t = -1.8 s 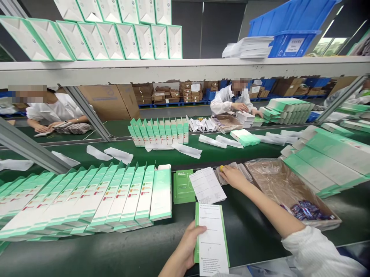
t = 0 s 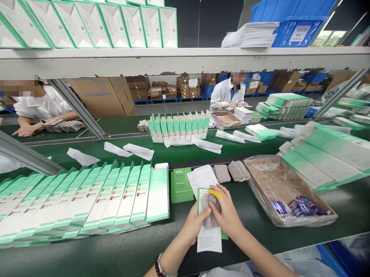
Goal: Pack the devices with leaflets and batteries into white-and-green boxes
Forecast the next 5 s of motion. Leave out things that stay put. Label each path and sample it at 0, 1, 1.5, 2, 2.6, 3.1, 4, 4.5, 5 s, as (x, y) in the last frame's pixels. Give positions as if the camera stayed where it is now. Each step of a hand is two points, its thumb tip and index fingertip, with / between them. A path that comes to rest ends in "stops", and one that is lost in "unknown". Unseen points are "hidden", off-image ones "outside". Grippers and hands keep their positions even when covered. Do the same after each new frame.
green booklet with white leaflet: (209, 225) (206, 208) (229, 235) (222, 249) (198, 236) (203, 208) (217, 206) (213, 218) (210, 215)
grey cloth pouch: (209, 211) (206, 204) (225, 237) (218, 251) (196, 233) hidden hidden hidden hidden
device in white sleeve: (206, 145) (213, 171) (220, 198) (211, 214) (203, 234) (208, 209) (222, 218) (219, 225) (214, 228)
white-and-green box: (23, 205) (23, 205) (23, 205) (23, 205) (23, 205) (23, 205) (23, 205) (72, 217) (126, 230)
left hand: (212, 207)/(209, 198) (206, 204)/(205, 193) (216, 244)/(232, 222) (210, 258)/(227, 238) (199, 212)/(199, 201) (210, 224)/(198, 194) (137, 226)/(141, 217) unknown

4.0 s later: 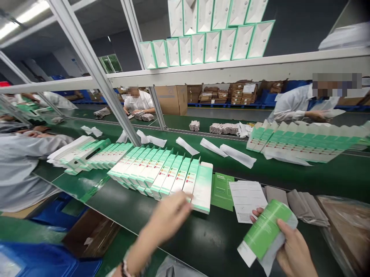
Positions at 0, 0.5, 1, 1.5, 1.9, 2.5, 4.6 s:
green booklet with white leaflet: (266, 229) (257, 239) (256, 233) (270, 255) (297, 260) (284, 228) (241, 255)
device in white sleeve: (277, 245) (270, 250) (266, 248) (290, 268) outside (312, 240) (250, 244)
white-and-green box: (121, 162) (142, 180) (172, 206) (224, 251) (232, 247) (231, 240) (238, 251)
right hand: (273, 214)/(266, 207) (265, 223)/(258, 215) (268, 217)/(259, 209) (286, 232)/(272, 223) (307, 235)/(290, 222) (298, 221)/(302, 211) outside

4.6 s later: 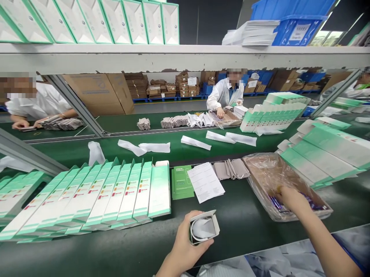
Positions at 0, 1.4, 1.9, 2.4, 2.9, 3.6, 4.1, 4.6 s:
white-and-green box: (204, 229) (205, 215) (204, 217) (203, 221) (206, 217) (202, 216) (224, 127) (241, 136)
left hand: (209, 240)/(201, 215) (202, 223)/(204, 214) (207, 227)/(205, 224) (207, 229)/(205, 224) (206, 227)/(208, 223) (204, 230)/(205, 226) (197, 230)/(201, 226) (195, 219)/(198, 221)
right hand: (277, 188)/(283, 193) (211, 206)/(207, 201) (214, 222)/(206, 210) (216, 223)/(207, 215) (216, 221)/(207, 213) (213, 229)/(204, 218) (231, 132)/(233, 131) (212, 147)/(211, 144)

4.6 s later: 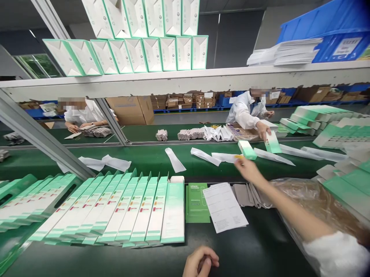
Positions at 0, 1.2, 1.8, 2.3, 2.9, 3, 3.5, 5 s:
green booklet: (197, 202) outside (212, 276) (223, 239) (222, 239) (220, 242) (213, 256) (209, 250)
white leaflet: (225, 207) (223, 214) (230, 212) (227, 207) (228, 208) (230, 208) (240, 225) (226, 273)
left hand: (213, 255)/(217, 258) (204, 275)/(204, 258) (206, 276)/(207, 258) (220, 242)/(221, 224) (218, 242)/(218, 223) (215, 243)/(215, 225) (208, 252)/(209, 239) (219, 251)/(218, 237)
right hand: (232, 165)/(231, 162) (210, 214)/(205, 192) (225, 193)/(229, 198) (224, 193)/(221, 191) (226, 191)/(223, 191) (225, 188)/(224, 187) (236, 193)/(234, 192) (252, 194)/(255, 187)

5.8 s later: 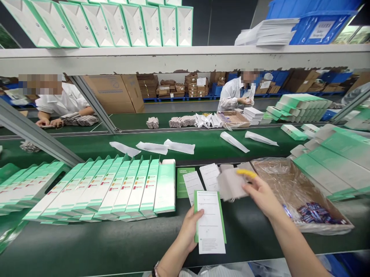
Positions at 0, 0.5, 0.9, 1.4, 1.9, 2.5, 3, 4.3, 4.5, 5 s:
green booklet: (197, 209) (194, 206) (191, 212) (189, 213) (193, 218) (200, 208) (198, 201) (199, 211) (219, 228) (226, 248)
white leaflet: (210, 222) (209, 216) (206, 224) (201, 229) (205, 233) (213, 228) (206, 222) (199, 213) (217, 230) (219, 245)
grey cloth pouch: (237, 183) (240, 196) (291, 158) (238, 197) (239, 202) (217, 219) (210, 213) (197, 221) (212, 235) (213, 251)
grey cloth pouch: (225, 186) (223, 197) (282, 166) (251, 192) (243, 204) stops
device in white sleeve: (152, 147) (152, 147) (152, 147) (152, 147) (152, 147) (152, 147) (152, 147) (202, 154) (206, 190) (207, 208)
left hand: (205, 209)/(205, 201) (203, 205)/(201, 196) (200, 212)/(198, 203) (198, 215)/(198, 208) (201, 219)/(201, 210) (208, 208)/(208, 200) (211, 203)/(209, 188) (195, 217)/(198, 200) (211, 233)/(218, 216) (207, 247)/(215, 228)
right hand: (242, 182)/(240, 171) (248, 195)/(247, 186) (295, 160)/(301, 151) (250, 190)/(249, 185) (246, 205)/(246, 197) (223, 211)/(223, 197) (211, 201)/(206, 190) (224, 125)/(220, 141) (208, 157)/(216, 163) (210, 194)/(206, 179)

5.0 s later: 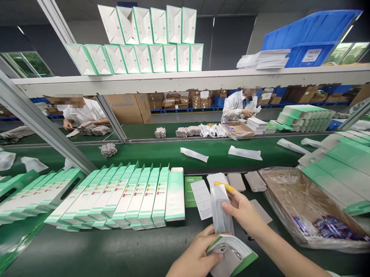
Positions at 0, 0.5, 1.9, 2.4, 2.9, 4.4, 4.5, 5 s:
green booklet: (240, 258) (197, 218) (221, 217) (225, 214) (218, 224) (222, 191) (217, 191) (211, 231)
white leaflet: (232, 254) (209, 243) (212, 243) (217, 239) (211, 250) (226, 165) (221, 169) hidden
grey cloth pouch: (227, 260) (211, 238) hidden hidden hidden hidden hidden hidden
device in white sleeve: (221, 209) (220, 236) (226, 233) (230, 227) (227, 229) (229, 198) (226, 197) (211, 220)
white-and-green box: (71, 197) (71, 197) (71, 197) (71, 197) hidden (213, 247) (209, 242) (206, 233)
left hand: (221, 256)/(228, 237) (210, 219)/(204, 205) (211, 237)/(217, 254) (122, 204)/(121, 199) unknown
right hand: (222, 199)/(216, 185) (215, 211)/(213, 197) (224, 201)/(222, 196) (225, 200)/(225, 195) (220, 208)/(218, 201) (224, 182)/(218, 173) (218, 189)/(213, 177) (215, 235)/(207, 199)

